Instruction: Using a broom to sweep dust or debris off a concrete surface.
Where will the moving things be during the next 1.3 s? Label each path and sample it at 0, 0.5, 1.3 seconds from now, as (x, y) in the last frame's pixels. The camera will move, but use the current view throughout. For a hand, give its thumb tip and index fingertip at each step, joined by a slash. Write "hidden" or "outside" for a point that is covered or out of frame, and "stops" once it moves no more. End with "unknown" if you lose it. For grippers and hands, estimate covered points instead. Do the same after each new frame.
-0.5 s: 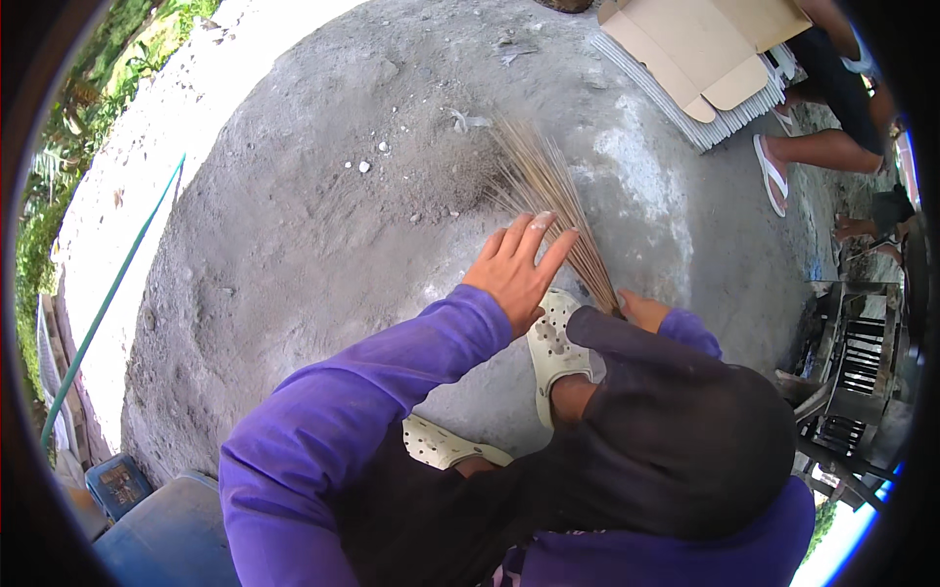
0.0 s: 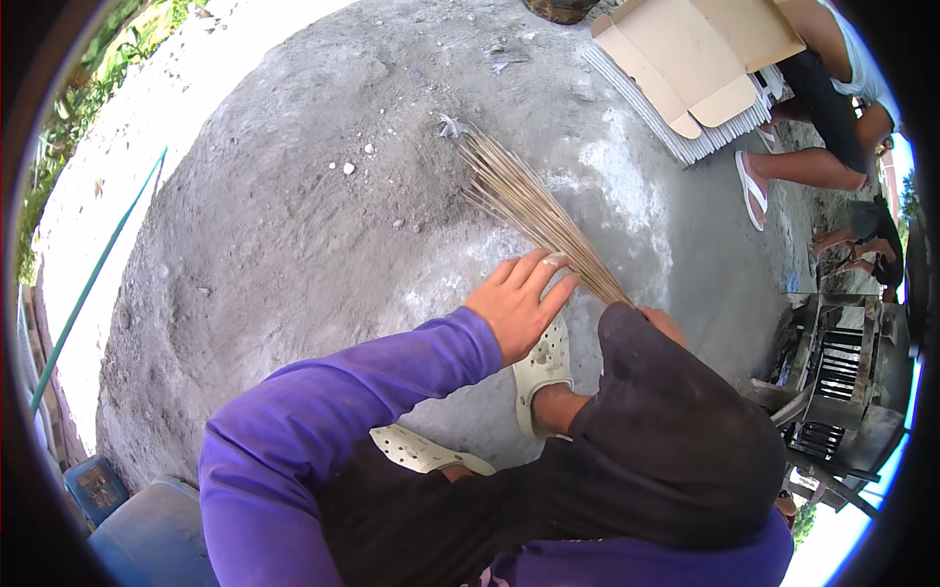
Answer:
short stick broom with black binding: (555, 226) (640, 226) (631, 195)
crumpled gray scrap of debris: (452, 128) (515, 116) (515, 116)
left hand: (538, 317)/(572, 271) (602, 318)/(649, 264) (438, 281)/(459, 210)
right hand: (626, 339)/(639, 302) (636, 308)/(655, 281) (679, 298)/(671, 238)

